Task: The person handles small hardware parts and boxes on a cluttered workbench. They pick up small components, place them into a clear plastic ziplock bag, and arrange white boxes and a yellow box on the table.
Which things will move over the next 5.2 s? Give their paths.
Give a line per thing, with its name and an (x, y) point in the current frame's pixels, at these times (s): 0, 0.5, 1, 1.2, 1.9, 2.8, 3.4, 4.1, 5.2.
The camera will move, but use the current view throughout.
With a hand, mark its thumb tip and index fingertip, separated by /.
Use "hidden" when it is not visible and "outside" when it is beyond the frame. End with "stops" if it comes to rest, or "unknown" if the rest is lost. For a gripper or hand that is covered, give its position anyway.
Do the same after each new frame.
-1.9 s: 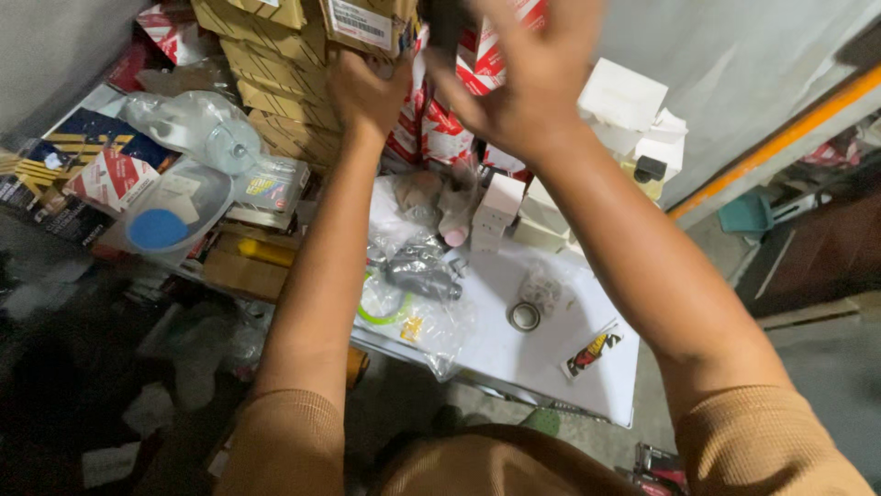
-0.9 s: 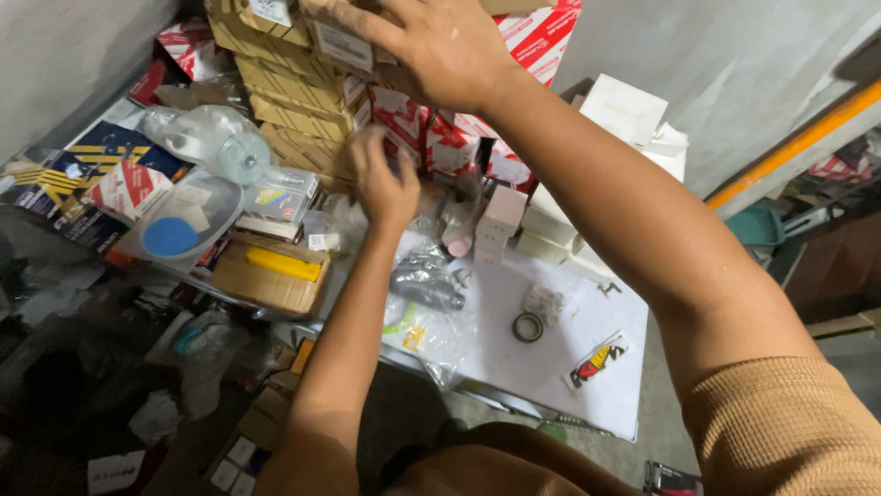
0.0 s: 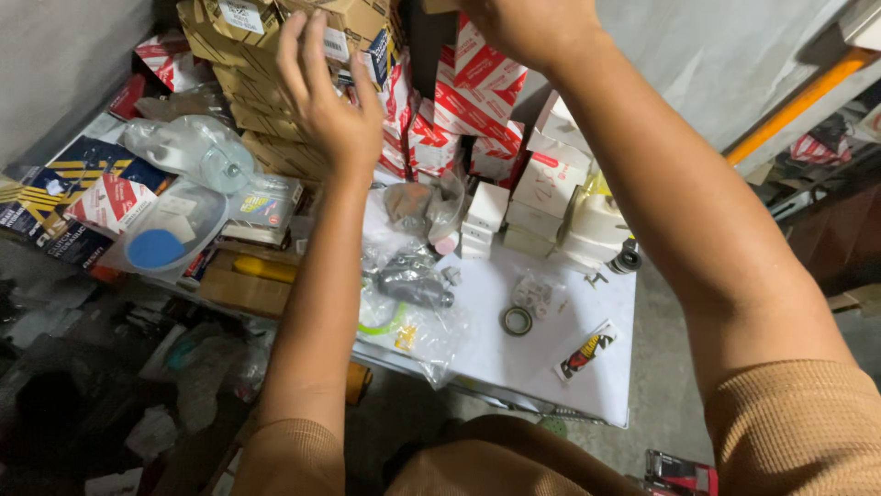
tan and blue carton with barcode label: (351, 37) (347, 50) (350, 67) hidden hidden hidden hidden hidden hidden
clear plastic bag with gray red-capped bottle: (412, 284) (412, 284) (412, 284) (412, 284) (411, 294) (418, 302) (420, 303) (632, 261) (676, 297)
lime green ring: (380, 309) (380, 309) (380, 309) (380, 309) (380, 309) (380, 309) (380, 309) (378, 308) (491, 344)
left hand: (359, 55)/(320, 14) (353, 92)/(308, 45) (343, 124)/(294, 95) (360, 231)/(331, 213) (380, 323)/(351, 302) (390, 329)/(367, 304) (407, 348)/(382, 329) (419, 349)/(405, 333) (477, 376)/(474, 366)

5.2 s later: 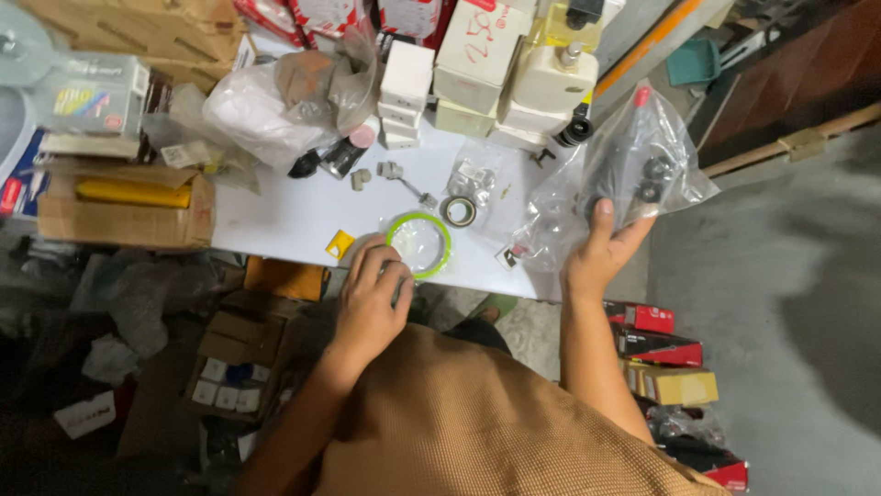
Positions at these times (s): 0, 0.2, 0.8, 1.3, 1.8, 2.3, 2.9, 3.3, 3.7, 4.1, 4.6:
clear plastic bag with gray red-capped bottle: (626, 163) (617, 178) (565, 193) (490, 204) (459, 205) (460, 192) (466, 182) (468, 191) (466, 190) (468, 185) (470, 181)
lime green ring: (417, 245) (424, 237) (425, 215) (407, 252) (404, 266) (422, 257) (441, 271) (383, 439) (396, 468) (406, 491) hidden
round metal bearing seal: (458, 211) (458, 211) (426, 213) (403, 233) (405, 236) (419, 220) (432, 231) (379, 410) hidden hidden hidden
left hand: (410, 278)/(405, 269) (446, 256)/(436, 226) (445, 230)/(427, 201) (404, 249)/(362, 250) (414, 263)/(364, 274) (430, 249)/(385, 262) (447, 257)/(401, 264) (379, 427)/(361, 431) (437, 435)/(420, 436) (394, 467)/(375, 486) (420, 481)/(429, 490)
right hand: (605, 205)/(648, 186) (593, 215)/(634, 197) (560, 226)/(593, 193) (507, 236)/(512, 190) (482, 236)/(487, 183) (487, 226)/(496, 172) (494, 222)/(500, 168) (492, 226)/(500, 172) (492, 227)/(500, 174) (493, 224)/(504, 170) (494, 218)/(511, 162)

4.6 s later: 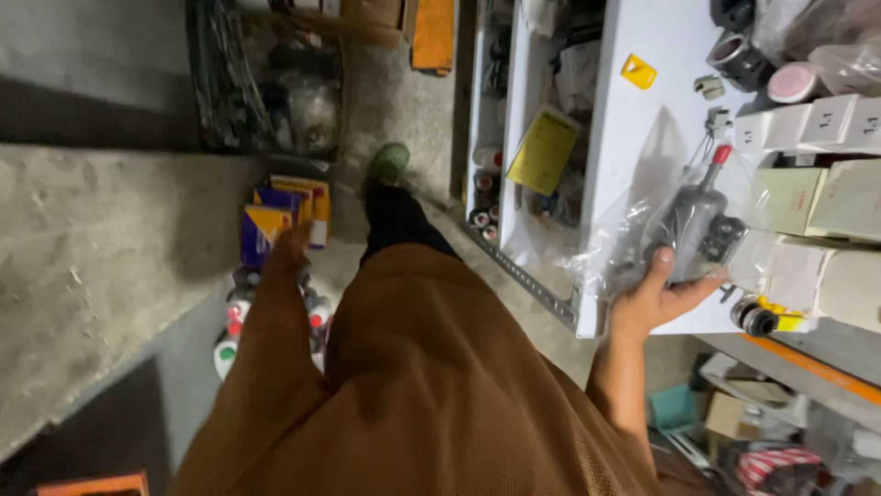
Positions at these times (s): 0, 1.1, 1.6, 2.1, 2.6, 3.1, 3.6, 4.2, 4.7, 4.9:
clear plastic bag with gray red-capped bottle: (688, 223) (780, 299) (739, 160) (806, 96) stops
small yellow plastic cap: (637, 72) (634, 69) (664, 35) (655, 69) (660, 84) (623, 60) (652, 70) (650, 75) (624, 57) (625, 49)
left hand: (322, 208)/(308, 220) (652, 80)/(683, 50) (689, 51)/(722, 28) (684, 66)/(720, 39) outside outside outside outside outside outside
right hand: (664, 255)/(719, 265) (715, 303)/(752, 318) (672, 188)/(732, 185) (734, 168)/(795, 178) (696, 62)/(741, 51) (660, 39)/(699, 20) (701, 30)/(741, 6) (696, 51)/(725, 36) (665, 38)/(706, 11) (663, 28)/outside

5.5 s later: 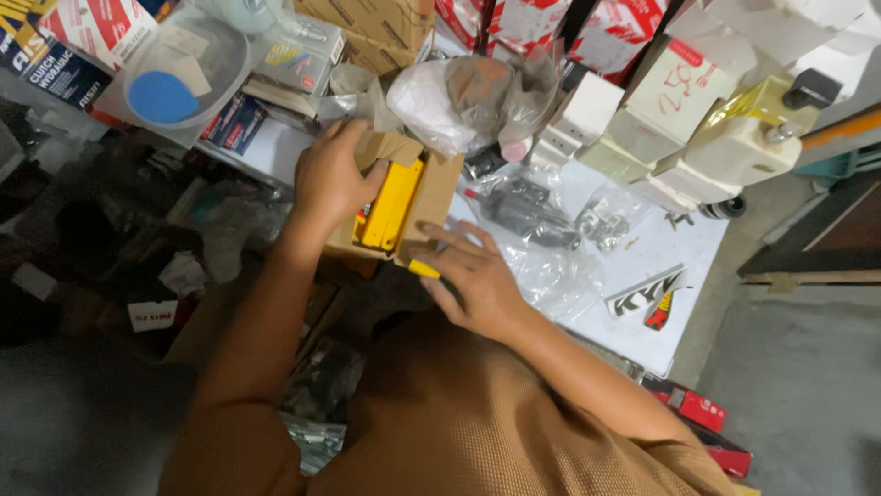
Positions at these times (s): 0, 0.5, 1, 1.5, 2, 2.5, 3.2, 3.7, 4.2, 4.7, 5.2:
small yellow plastic cap: (424, 269) (421, 262) (421, 249) (379, 159) (369, 151) (376, 138) (384, 137) (381, 134) (386, 142) stops
left hand: (384, 162)/(366, 126) (383, 135)/(349, 147) (380, 166)/(345, 149) (338, 186)/(333, 162) (328, 198)/(324, 174) (346, 185)/(337, 165) (356, 187)/(341, 164) stops
right hand: (429, 280)/(414, 255) (424, 277)/(409, 251) (424, 263)/(408, 230) (378, 170)/(378, 147) (370, 163)/(367, 139) (377, 151)/(376, 127) (382, 147)/(378, 124) (381, 145)/(377, 118) (393, 153)/(386, 128) (383, 138)/(379, 130) (390, 145)/(386, 129)

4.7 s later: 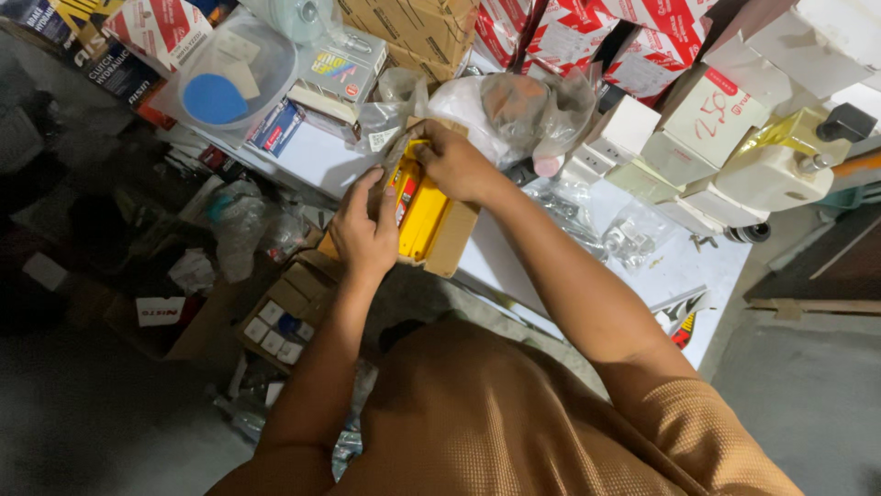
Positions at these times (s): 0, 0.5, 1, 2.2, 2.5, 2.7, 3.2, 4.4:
small yellow plastic cap: (418, 147) (421, 153) (437, 152) (444, 158) (447, 178) hidden hidden hidden
open cardboard box of yellow cases: (420, 201) (422, 204) (426, 203) (423, 202) (415, 210) (403, 200) (378, 198) (579, 350)
KYB logo sticker: (681, 317) (681, 317) (681, 317) (681, 317) (681, 317) (681, 317) (681, 317) (612, 289)
left hand: (389, 189)/(378, 170) (391, 191)/(380, 172) (393, 190)/(378, 171) (391, 189)/(379, 171) (393, 196)/(377, 173) (384, 200)/(363, 184) (355, 205)/(358, 192) (556, 381)/(549, 303)
right hand: (416, 149)/(412, 141) (423, 156)/(419, 140) (434, 164)/(424, 149) (456, 177)/(460, 153) (452, 198)/(463, 170) (476, 244)/(482, 216) (619, 307)/(622, 295) (620, 342)/(616, 314)

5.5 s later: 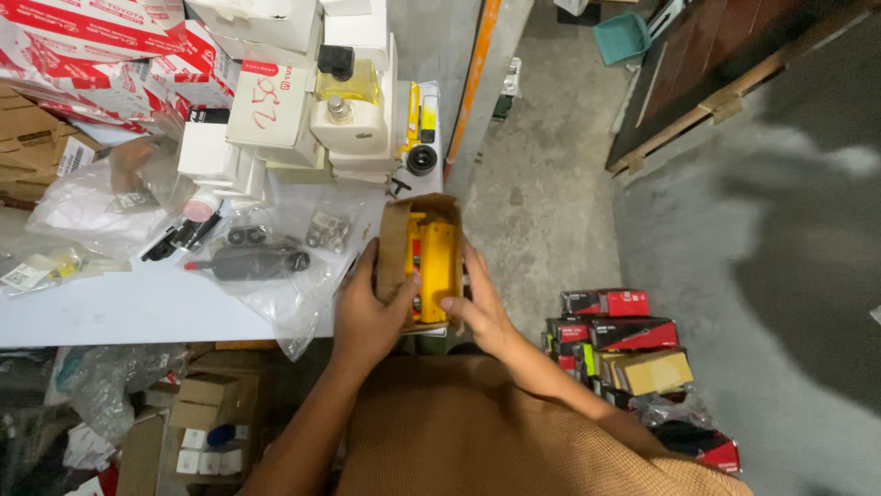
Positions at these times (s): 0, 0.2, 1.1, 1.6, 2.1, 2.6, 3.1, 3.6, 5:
open cardboard box of yellow cases: (424, 265) (422, 264) (405, 267) (434, 255) (429, 245) (420, 245) (405, 247) stops
left hand: (415, 276)/(372, 239) (405, 279)/(364, 245) (383, 287)/(342, 263) (405, 286)/(368, 251) (310, 330)/(293, 306) (315, 327)/(306, 310) (295, 346)/(270, 316) (340, 317)/(316, 283) (286, 164)/(265, 147)
right hand: (459, 302)/(457, 240) (473, 281)/(452, 237) (461, 279)/(438, 243) (490, 260)/(470, 231) (481, 245)/(464, 220) (468, 274)/(458, 237) (450, 295)/(443, 252) (491, 233)/(470, 200) (426, 45)/(372, 50)

